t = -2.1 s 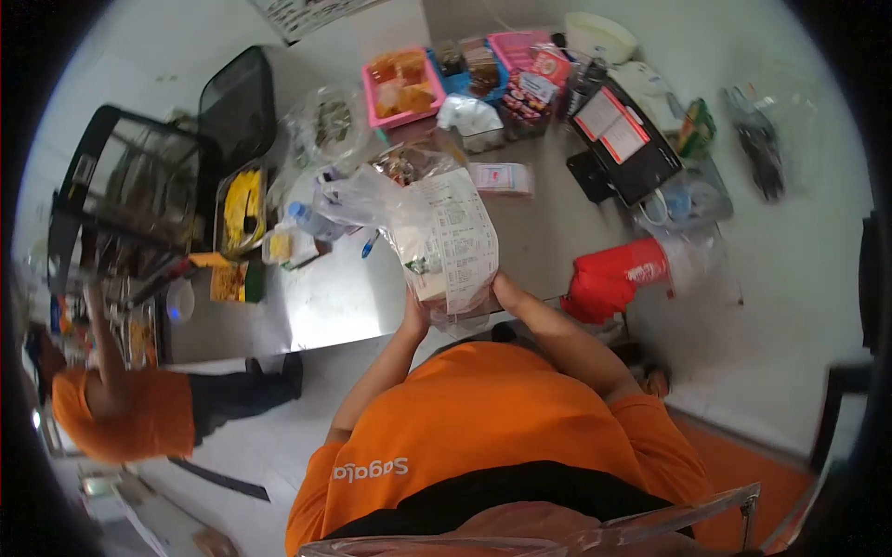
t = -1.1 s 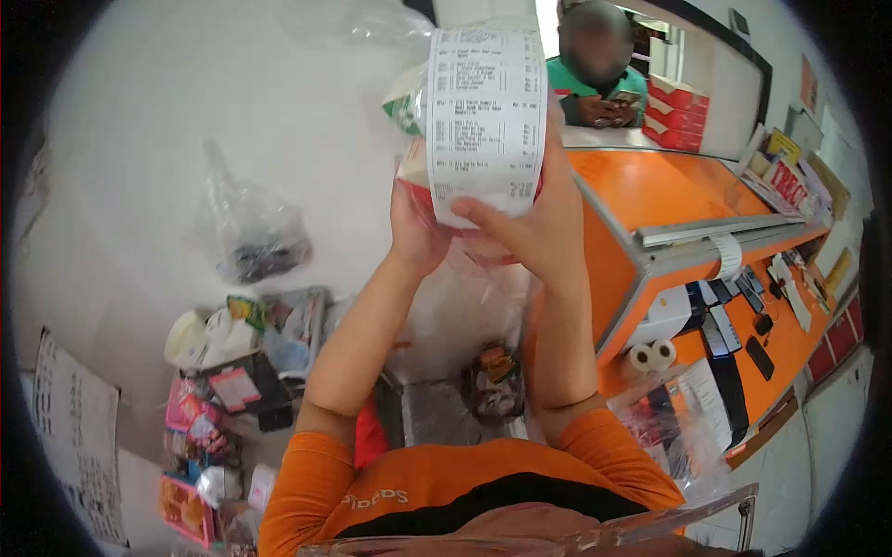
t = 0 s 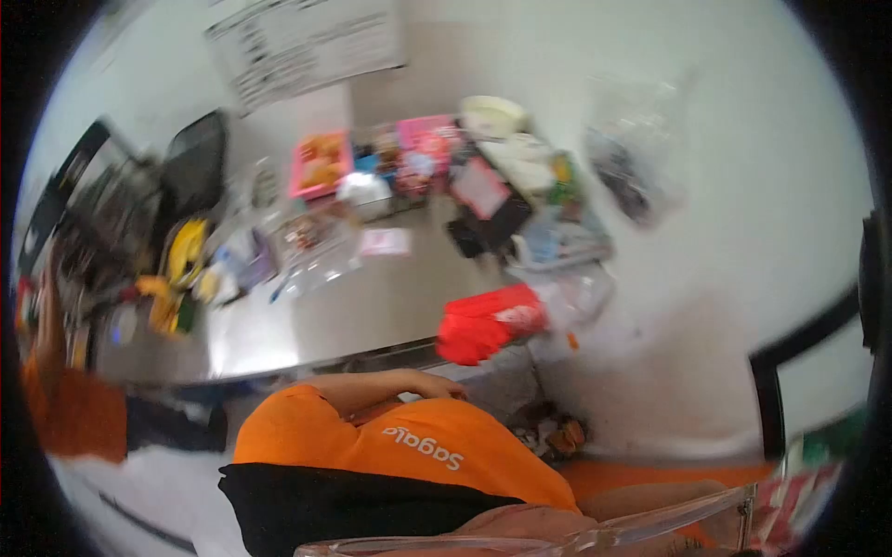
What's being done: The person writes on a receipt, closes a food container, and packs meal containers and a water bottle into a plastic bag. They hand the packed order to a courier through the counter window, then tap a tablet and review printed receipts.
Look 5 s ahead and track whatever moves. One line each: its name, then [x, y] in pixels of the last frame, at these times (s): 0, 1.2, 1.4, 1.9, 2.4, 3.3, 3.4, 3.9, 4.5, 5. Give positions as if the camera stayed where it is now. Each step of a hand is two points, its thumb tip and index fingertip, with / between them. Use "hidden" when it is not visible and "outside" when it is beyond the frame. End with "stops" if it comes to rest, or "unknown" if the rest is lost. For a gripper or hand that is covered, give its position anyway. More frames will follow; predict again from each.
small clear cup of scrambled egg: [208, 285] [208, 285] [208, 285] [208, 285] [208, 285] [213, 287] [214, 298] [220, 347] stops
blue pen: [279, 290] [279, 290] [279, 290] [279, 290] [279, 290] [280, 291] [272, 298] [261, 314] [220, 293] [217, 291]
left hand: [464, 411]/[465, 405] [183, 353]/[187, 352] [169, 348]/[170, 348] [147, 318]/[150, 321] [151, 338]/[152, 340] [198, 296]/[194, 267] [198, 305]/[192, 277] [202, 306]/[197, 283] [208, 314]/[208, 296] [207, 314]/[208, 296]
right hand: [767, 427]/[801, 447] [234, 351]/[235, 338] [208, 337]/[212, 328] [174, 323]/[182, 333] [190, 322]/[195, 329] [273, 312]/[275, 305] [266, 316]/[268, 311] [257, 316]/[261, 302] [214, 288]/[215, 286] [212, 289]/[214, 286]

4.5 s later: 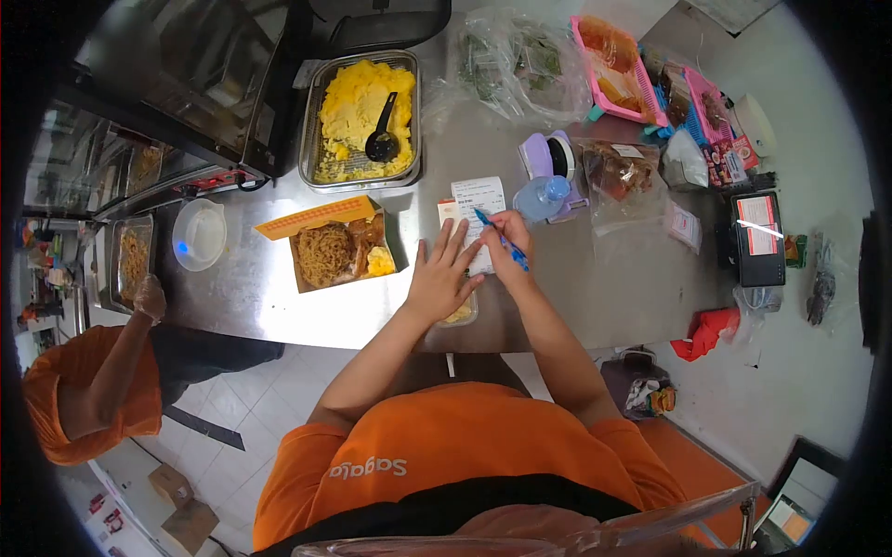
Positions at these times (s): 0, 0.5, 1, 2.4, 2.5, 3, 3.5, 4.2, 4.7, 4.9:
blue pen: [502, 240] [497, 234] [507, 231] [501, 243] [499, 248] [517, 252] [512, 273] stops
right hand: [487, 225]/[490, 221] [480, 225]/[485, 220] [491, 221]/[495, 216] [487, 235]/[490, 228] [485, 239]/[488, 233] [500, 240]/[503, 235] [539, 272]/[535, 255] [338, 214]/[370, 172] [347, 222]/[366, 169] [364, 231]/[367, 198]

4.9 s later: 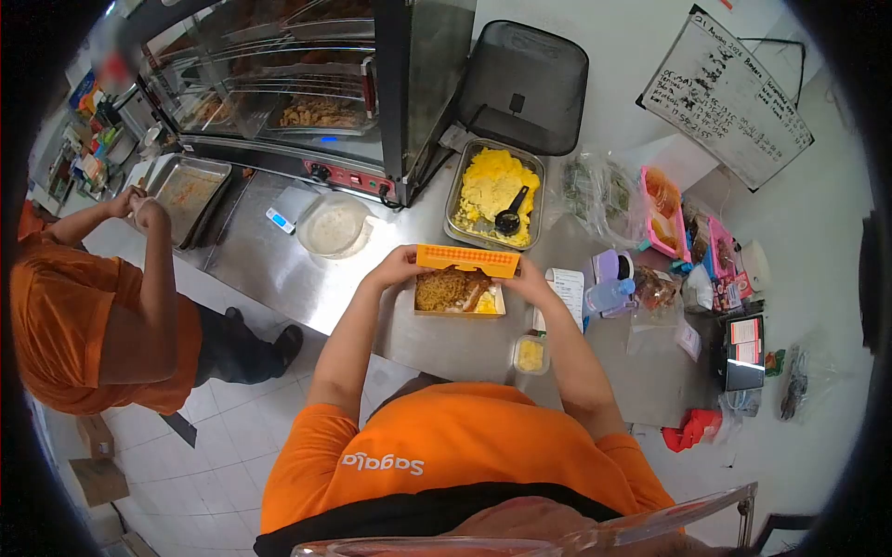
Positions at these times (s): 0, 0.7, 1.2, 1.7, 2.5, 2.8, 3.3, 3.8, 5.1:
orange and white meal box: [461, 284] [445, 318] [444, 324] [447, 327] [445, 345] [448, 343] [447, 339] [453, 330] [472, 380]
left hand: [433, 269]/[438, 253] [425, 281]/[417, 280] [422, 288]/[397, 275] [402, 304]/[378, 259] [391, 370]/[384, 359] [455, 376]/[455, 362] [410, 361]/[373, 334] [437, 355]/[417, 315] [471, 399]/[457, 387]
right hand: [495, 278]/[501, 255] [479, 288]/[484, 288] [468, 284]/[491, 264] [501, 296]/[513, 246] [496, 364]/[486, 345] [499, 369]/[484, 349] [474, 368]/[477, 361] [486, 358]/[483, 345] [627, 307]/[623, 310]

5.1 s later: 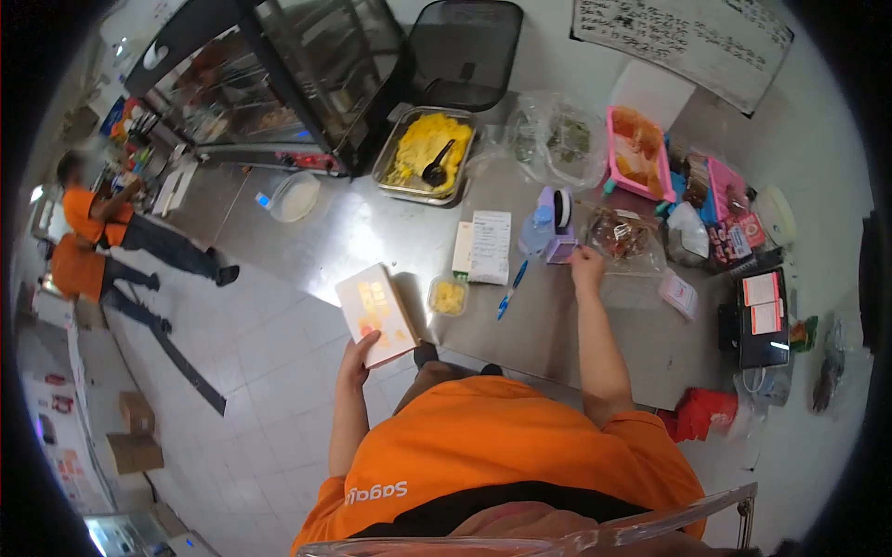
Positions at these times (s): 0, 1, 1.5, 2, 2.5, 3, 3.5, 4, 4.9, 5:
orange and white meal box: [376, 315] [392, 279] [371, 272] [339, 261] [339, 261] [379, 277] [599, 339] [651, 327] stops
small clear cup of scrambled egg: [447, 297] [447, 297] [447, 297] [454, 301] [341, 278] [367, 286] [594, 326] [650, 319] stops
small carton with receipt attached: [482, 248] [482, 248] [480, 238] [462, 218] [371, 245] [417, 276] [625, 350] [684, 330] stops
left hand: [376, 333]/[376, 326] [379, 302]/[404, 300] [365, 283]/[365, 269] [446, 314]/[456, 279] [355, 289]/[313, 258] [371, 293]/[365, 279] [593, 344]/[585, 310] [644, 324]/[627, 296] [726, 436]/[735, 438] [727, 432]/[735, 431]
right hand: [576, 250]/[573, 254] [404, 280]/[410, 295] [451, 264]/[469, 226] [444, 235]/[462, 194] [367, 271]/[362, 242] [425, 279]/[437, 279] [638, 362]/[633, 358] [755, 418]/[753, 417] [757, 422]/[753, 427] [756, 422]/[751, 427]

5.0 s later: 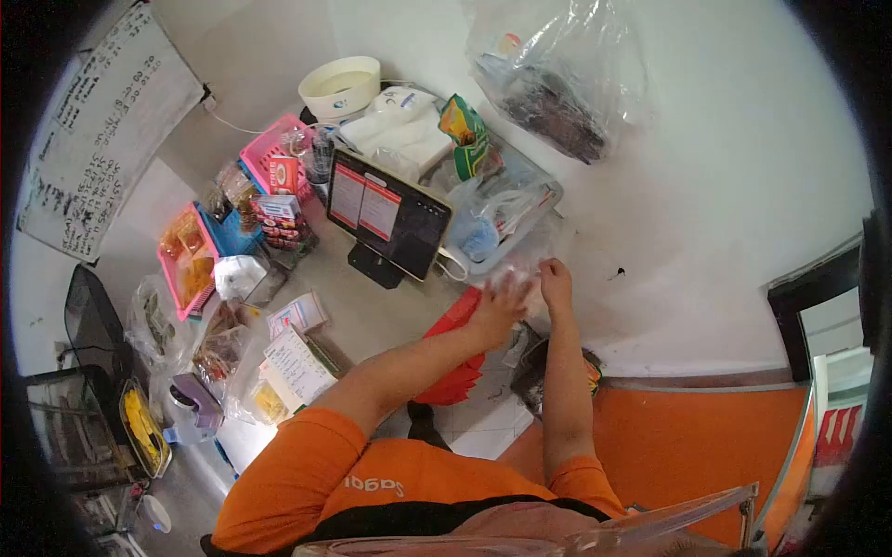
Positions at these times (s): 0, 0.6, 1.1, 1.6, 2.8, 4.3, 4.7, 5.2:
clear plastic bag: [531, 267] [510, 297] [265, 542] outside [273, 511] outside [283, 519] [283, 521]
left hand: [510, 324]/[523, 307] [444, 378]/[455, 359] [257, 548]/[261, 543] outside [296, 537]/[294, 535] outside outside [232, 553]/[227, 556]
right hand: [541, 263]/[544, 270] [503, 384]/[510, 383] [266, 542]/[238, 527] outside [287, 534]/[290, 533] [387, 516]/[409, 487] [364, 466]/[309, 438] [343, 482]/[312, 486]

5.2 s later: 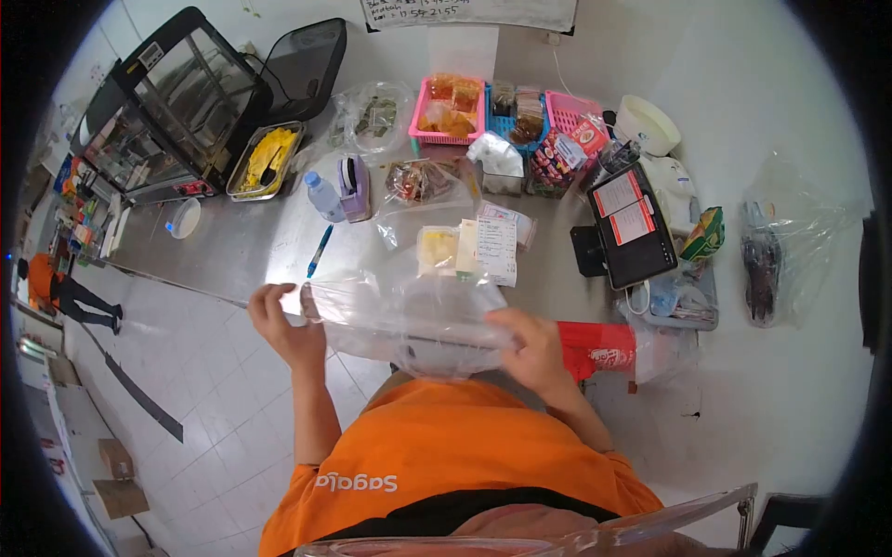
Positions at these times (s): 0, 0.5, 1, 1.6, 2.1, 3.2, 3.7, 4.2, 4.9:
orange and white meal box: [449, 258] [449, 258] [449, 258] [449, 258] [449, 258] [449, 258] [447, 250] [330, 285] [330, 283]
small clear cup of scrambled egg: [439, 248] [439, 248] [439, 248] [439, 248] [439, 248] [439, 248] [435, 245] [315, 283] [318, 284]
small carton with receipt attached: [488, 252] [488, 252] [488, 252] [488, 252] [488, 252] [488, 252] [485, 245] [351, 273] [377, 278]
clear plastic bag: [411, 320] [475, 328] [426, 317] [364, 298] [371, 294] [340, 296] [340, 296] [340, 296] [323, 301]
left hand: [295, 294]/[291, 289] [386, 374]/[393, 352] [343, 336]/[350, 323] [269, 307]/[281, 299] [296, 289]/[300, 288] [404, 252]/[397, 234] [425, 240]/[418, 237] [300, 281]/[303, 282] [292, 268]/[291, 267]
right hand: [506, 341]/[491, 318] [545, 283]/[551, 259] [471, 269]/[472, 257] [367, 246]/[364, 246] [362, 264]/[379, 252] [497, 239]/[517, 227] [496, 251]/[495, 251] [359, 278]/[371, 275] [391, 251]/[393, 245]

